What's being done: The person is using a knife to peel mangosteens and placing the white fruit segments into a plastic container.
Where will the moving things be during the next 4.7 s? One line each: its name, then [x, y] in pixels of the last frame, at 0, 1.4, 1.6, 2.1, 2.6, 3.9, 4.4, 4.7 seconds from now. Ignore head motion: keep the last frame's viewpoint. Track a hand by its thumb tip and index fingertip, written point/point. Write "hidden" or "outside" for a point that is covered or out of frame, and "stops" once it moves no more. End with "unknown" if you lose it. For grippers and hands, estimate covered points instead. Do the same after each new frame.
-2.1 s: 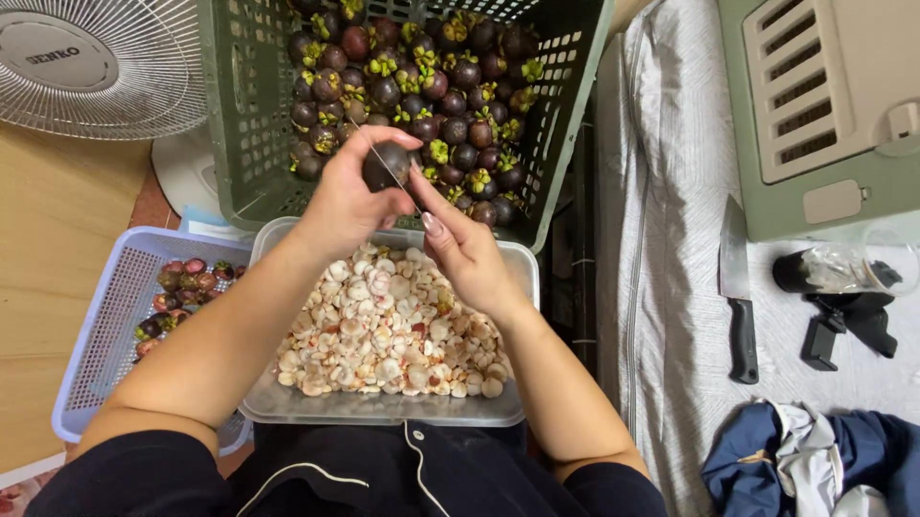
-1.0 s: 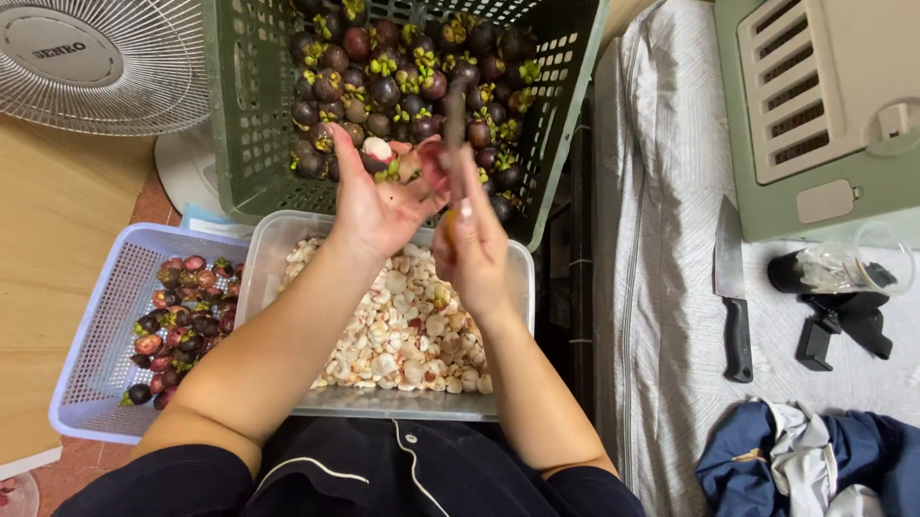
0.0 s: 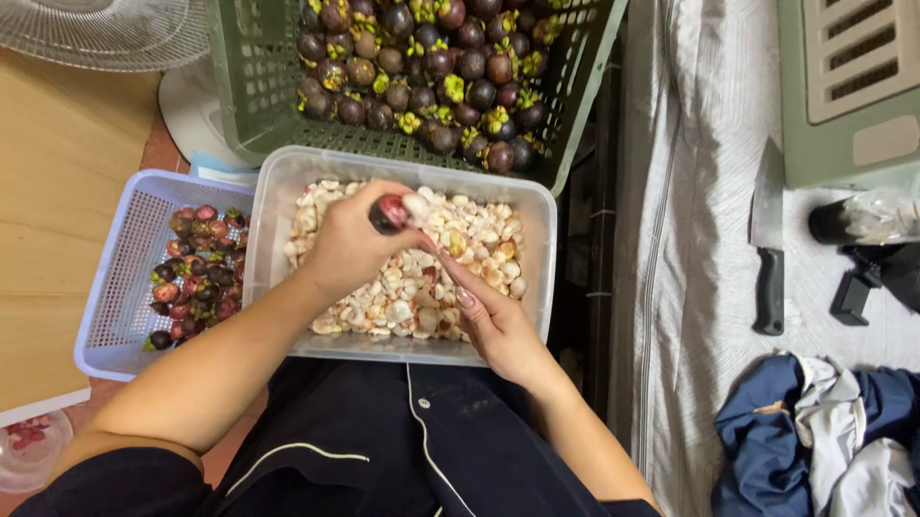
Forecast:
small knife with yellow handle: [443, 261] [442, 264] [443, 267] [454, 264] [498, 275] [412, 198] [421, 198] [442, 232]
dark purple mangosteen: [391, 213] [365, 184] [364, 183] [352, 187] [76, 237] hidden hidden hidden
left hand: [425, 238]/[411, 198] [368, 167]/[393, 176] [364, 161]/[391, 176] [360, 173]/[375, 183] [100, 224]/[71, 224] [312, 111]/[317, 102] [304, 101]/[315, 80] [309, 96]/[316, 65]
right hand: [458, 298]/[440, 262] [446, 294]/[438, 262] [455, 296]/[447, 259] [462, 298]/[457, 261] [511, 302]/[512, 257] [428, 210]/[423, 200] [437, 211]/[443, 204] [445, 248]/[450, 238]

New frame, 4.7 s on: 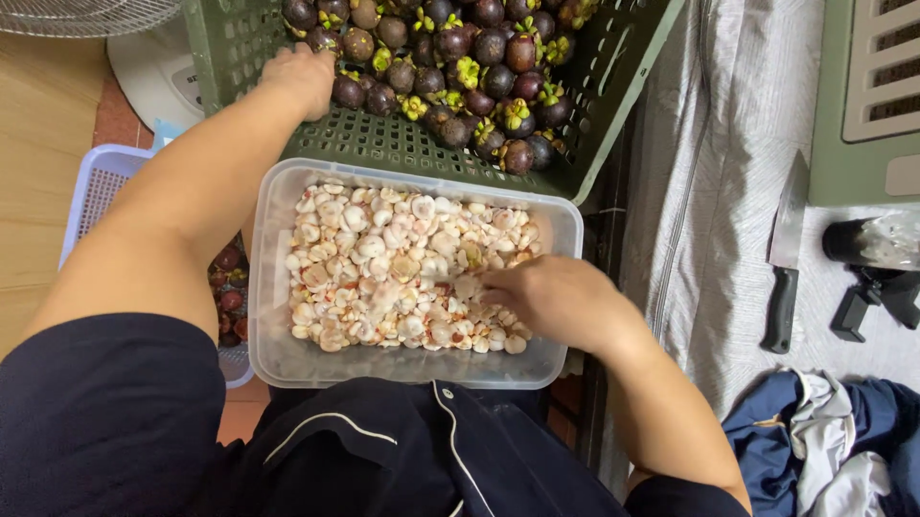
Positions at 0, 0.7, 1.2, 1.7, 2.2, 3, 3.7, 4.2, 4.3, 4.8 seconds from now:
small knife with yellow handle: [482, 281] [525, 256] [517, 233] [506, 201] [483, 174] [505, 160] [491, 144] [527, 191] [526, 204] [453, 305]
brownish mangosteen: hidden [335, 83] [413, 137] [461, 161] [455, 166] [457, 137] [454, 156] [433, 187] [427, 208] [396, 233]
left hand: [310, 97]/[317, 60] [341, 69]/[342, 74] [394, 141]/[404, 111] [448, 167]/[456, 122] [516, 201]/[484, 142] [441, 139]/[455, 82] [407, 93]/[467, 122] [386, 129]/[460, 171] [391, 148]/[454, 191] [366, 193]/[401, 207]
right hand: [487, 302]/[487, 285] [542, 270]/[543, 262] [593, 299]/[609, 292] [528, 226]/[507, 164] [508, 226]/[493, 163] [533, 181]/[508, 115] [521, 182]/[520, 120] [534, 231]/[510, 193] [535, 236]/[508, 200] [469, 335]/[448, 296]

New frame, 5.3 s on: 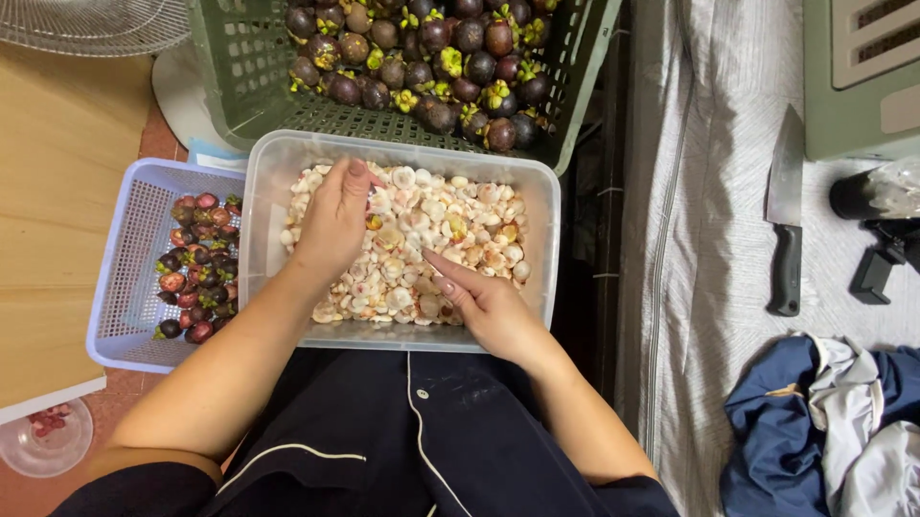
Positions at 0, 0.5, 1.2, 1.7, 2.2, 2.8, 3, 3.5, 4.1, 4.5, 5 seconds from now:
small knife with yellow handle: [428, 258] [446, 266] [518, 254] [573, 234] [577, 177] [561, 195] [553, 168] [421, 63] [430, 80] [427, 55] [456, 31]
brownish mangosteen: [367, 198] [384, 197] [407, 220] [291, 241] [156, 266] hidden hidden hidden hidden hidden hidden
brown mangosteen: hidden hidden hidden hidden hidden hidden hidden [379, 36] [404, 51] [395, 29] [396, 15]
left hand: [358, 162]/[375, 189] [365, 168]/[393, 188] [440, 220]/[430, 228] [483, 326]/[488, 318] [190, 281]/[174, 261] outside outside [384, 40]/[409, 22] [448, 98]/[427, 37] [459, 29]/outside [371, 1]/outside
right hand: [441, 280]/[428, 249] [458, 287]/[444, 259] [519, 271]/[512, 241] [573, 260]/[573, 225] [574, 207]/[579, 169] [562, 223]/[573, 182] [556, 202]/[559, 161] [444, 90]/[429, 38] [450, 112]/[444, 47] [439, 79]/[433, 25] [472, 28]/outside

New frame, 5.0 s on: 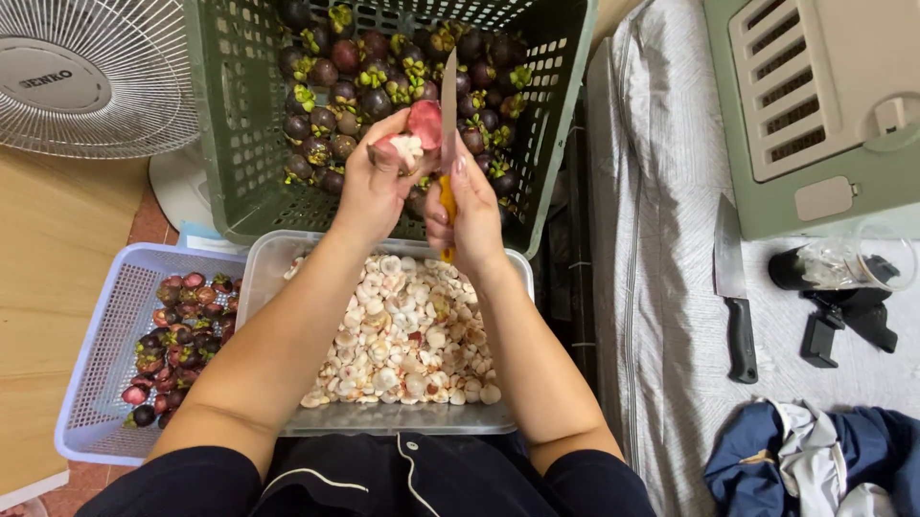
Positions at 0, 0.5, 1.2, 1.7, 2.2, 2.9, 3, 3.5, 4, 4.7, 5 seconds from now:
small knife with yellow handle: [447, 161] [442, 204] [442, 306] [443, 317] [453, 324] [436, 300] [448, 303] [503, 293] [533, 276] [420, 183] [435, 189]
brown mangosteen: [400, 152] [381, 158] [394, 284] [400, 284] [391, 268] [386, 267] [386, 264] [133, 313] hidden hidden hidden
reddish-purple mangosteen: [344, 185] [344, 185] [344, 185] [344, 185] [344, 185] [344, 185] [344, 185] [344, 185] [361, 177] [400, 157] [416, 164]
left hand: [381, 148]/[413, 110] [340, 140]/[396, 133] [392, 334]/[431, 292] [393, 333]/[442, 284] [381, 321]/[431, 266] [393, 303]/[423, 254] [392, 302]/[421, 253] [167, 319]/[131, 272] [332, 179]/[353, 168] [406, 174]/[426, 136] [448, 201]/[435, 153]
right hand: [461, 161]/[451, 125] [458, 229]/[452, 182] [496, 344]/[450, 300] [487, 351]/[453, 312] [492, 360]/[459, 316] [469, 334]/[445, 294] [478, 334]/[454, 298] [502, 304]/[500, 259] [535, 297]/[553, 246] [433, 207]/[425, 159] [447, 209]/[442, 163]

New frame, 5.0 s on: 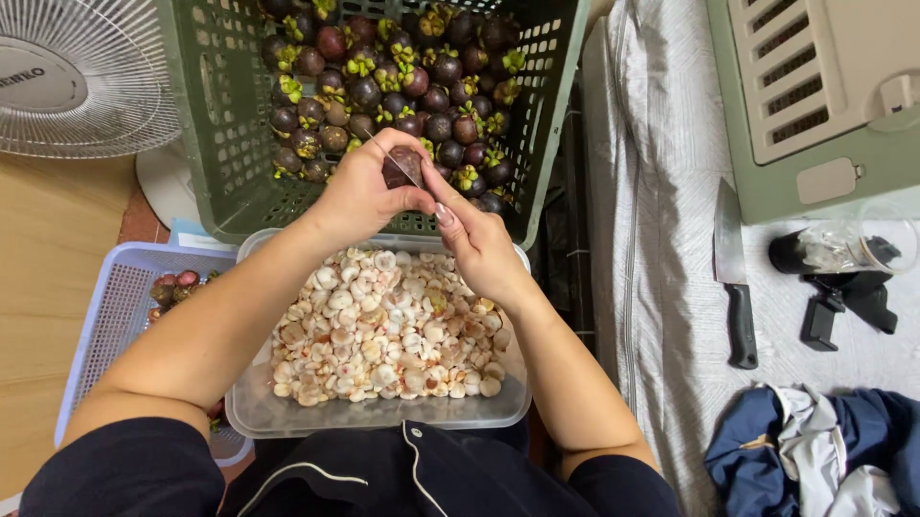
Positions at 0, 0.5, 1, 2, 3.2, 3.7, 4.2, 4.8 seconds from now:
small knife with yellow handle: [423, 192] [439, 172] [457, 152] [464, 148] [451, 157] [436, 285] [442, 320] [456, 339]
reddish-purple mangosteen: [402, 167] [418, 148] [437, 122] [427, 135] [393, 137] [378, 231] [377, 276] [399, 289]
left hand: [437, 204]/[422, 154] [468, 156]/[423, 122] [473, 132]/[432, 92] [467, 148]/[445, 112] [342, 111]/[415, 114] [405, 275]/[405, 217] [413, 311]/[393, 267] [437, 321]/[406, 273]
right hand: [435, 212]/[429, 165] [453, 185]/[447, 141] [474, 155]/[460, 120] [480, 151]/[453, 123] [415, 172]/[455, 104] [454, 316]/[437, 282] [456, 349]/[443, 315] [467, 368]/[455, 333]

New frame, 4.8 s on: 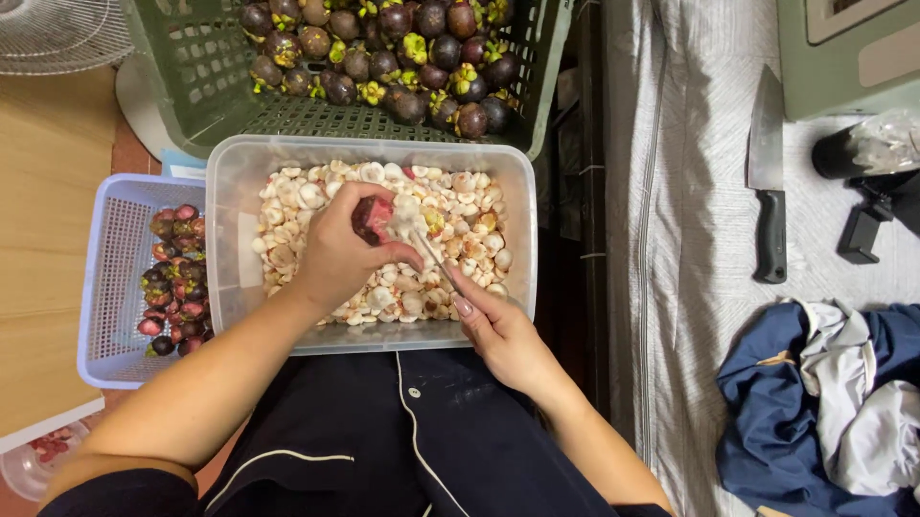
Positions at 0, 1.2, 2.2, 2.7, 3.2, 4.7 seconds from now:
small knife with yellow handle: [447, 276] [505, 307] [554, 271] [487, 241] [453, 234] [379, 62]
reddish-purple mangosteen: [375, 220] hidden hidden outside [82, 278] hidden
left hand: [423, 255]/[385, 201] [423, 192]/[418, 190] [417, 200]/[427, 196] [45, 257]/outside [61, 253]/[8, 236] [275, 11]/outside
right hand: [459, 307]/[446, 268] [536, 321]/[525, 298] [585, 296]/[555, 272] [507, 271]/[492, 229] [464, 260]/[457, 214] [396, 95]/[381, 42]

